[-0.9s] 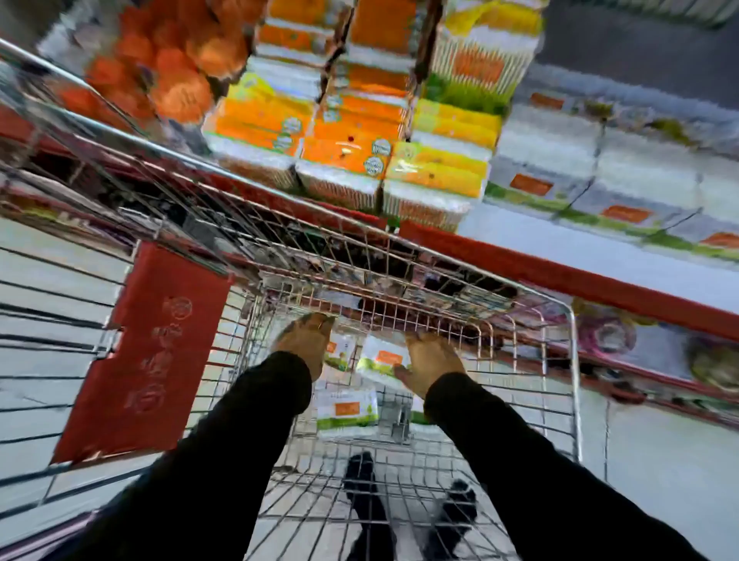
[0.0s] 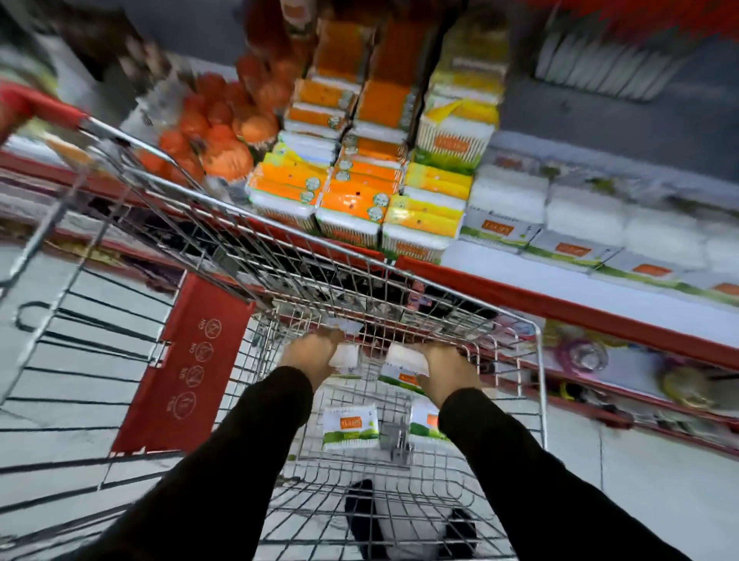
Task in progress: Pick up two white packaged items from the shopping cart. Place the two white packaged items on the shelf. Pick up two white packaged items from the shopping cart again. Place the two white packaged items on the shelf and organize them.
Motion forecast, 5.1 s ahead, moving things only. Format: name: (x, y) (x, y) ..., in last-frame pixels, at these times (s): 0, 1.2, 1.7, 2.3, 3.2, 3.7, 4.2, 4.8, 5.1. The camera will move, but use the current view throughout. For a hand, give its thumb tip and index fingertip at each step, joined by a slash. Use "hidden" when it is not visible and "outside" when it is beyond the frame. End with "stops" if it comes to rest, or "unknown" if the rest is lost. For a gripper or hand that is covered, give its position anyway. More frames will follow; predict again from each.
white cotton swab pack: (342, 359) (506, 251) (501, 252) (501, 244) stops
white cotton swab pack: (405, 368) (571, 268) (553, 266) (577, 260) stops
white cotton swab pack: (350, 426) (350, 426) hidden hidden (357, 426) (358, 415) (427, 357) (689, 298) (675, 288)
white cotton swab pack: (428, 421) (428, 421) (428, 421) (428, 421) (427, 421) (429, 427) (539, 386) outside outside
left hand: (334, 365)/(335, 337) (491, 245)/(517, 226) (503, 251)/(517, 220) (508, 280)/(521, 235) (349, 442)/(349, 397) (349, 421)/(354, 383) (435, 380)/(435, 334) (725, 301)/(738, 256) (684, 277)/(697, 253)
right hand: (426, 374)/(414, 346) (637, 284)/(608, 250) (616, 276)/(592, 251) (580, 302)/(585, 267) (438, 433)/(441, 403) (439, 433)/(439, 400) (577, 411)/(571, 368) outside outside

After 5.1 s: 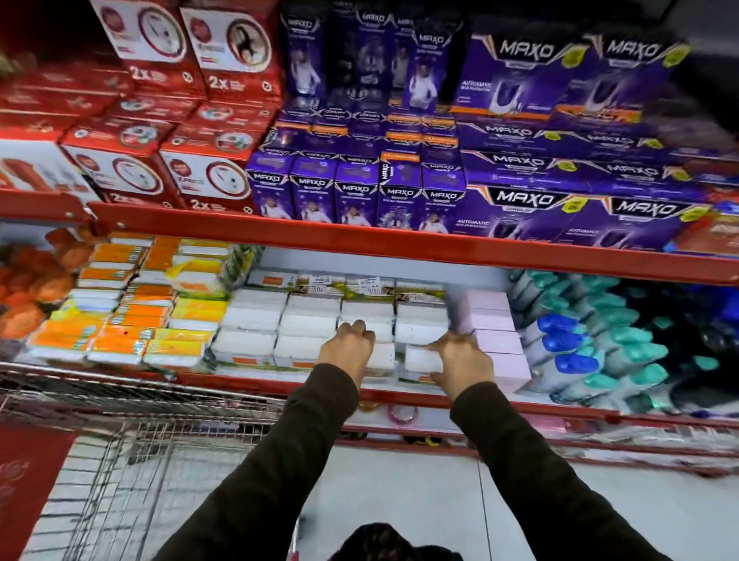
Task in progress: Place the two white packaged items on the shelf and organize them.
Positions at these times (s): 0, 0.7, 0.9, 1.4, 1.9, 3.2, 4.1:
left hand: (346, 359)/(362, 338) (366, 359)/(367, 333) (346, 358)/(339, 359) (325, 354)/(339, 372) (285, 353)/(300, 368) (185, 331)/(235, 339) (266, 332)/(255, 302)
right hand: (442, 375)/(430, 351) (417, 367)/(426, 349) (447, 362)/(436, 373) (449, 351)/(425, 364) (420, 354)/(397, 372) (351, 332)/(316, 359) (294, 336)/(312, 305)

